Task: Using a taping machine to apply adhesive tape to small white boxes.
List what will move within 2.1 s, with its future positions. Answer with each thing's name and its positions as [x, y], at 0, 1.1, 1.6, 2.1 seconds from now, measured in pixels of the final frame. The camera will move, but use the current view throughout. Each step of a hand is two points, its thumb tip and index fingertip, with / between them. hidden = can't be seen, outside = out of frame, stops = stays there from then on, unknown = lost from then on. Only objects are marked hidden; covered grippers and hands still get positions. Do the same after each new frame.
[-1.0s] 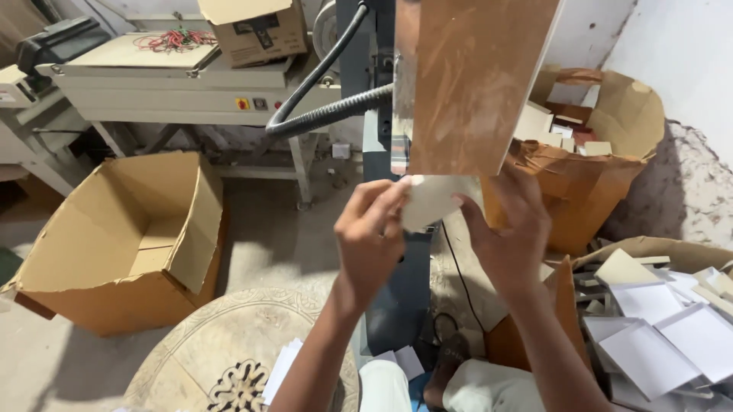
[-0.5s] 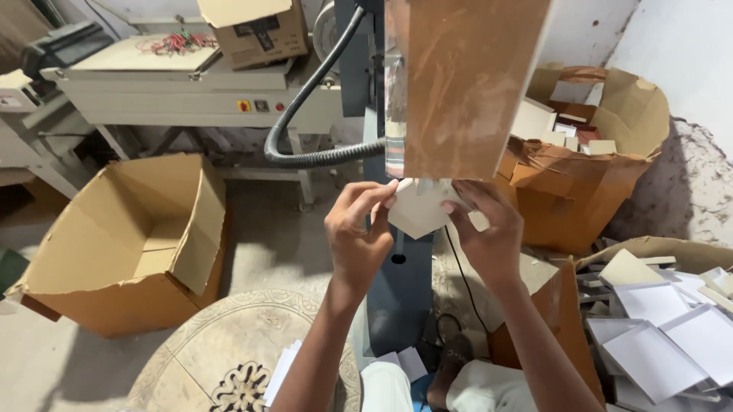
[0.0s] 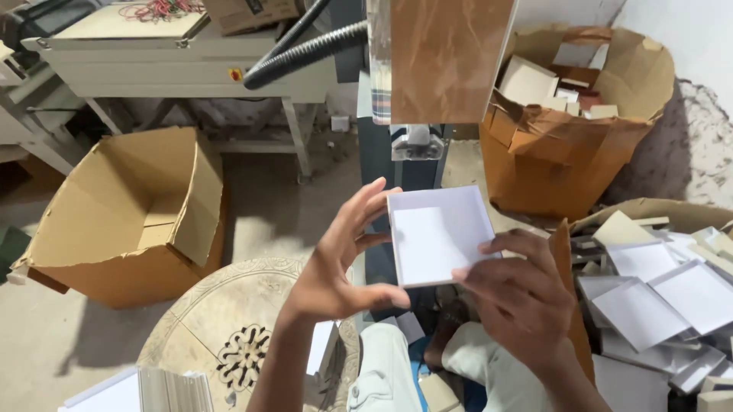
small white square box: [441, 236] [489, 301] hidden hidden
left hand: [404, 299]/[379, 182] [440, 359]/[432, 229] [422, 130]/[416, 112] [409, 131]/[411, 119]
right hand: [462, 276]/[459, 268] [525, 364]/[539, 249] unknown

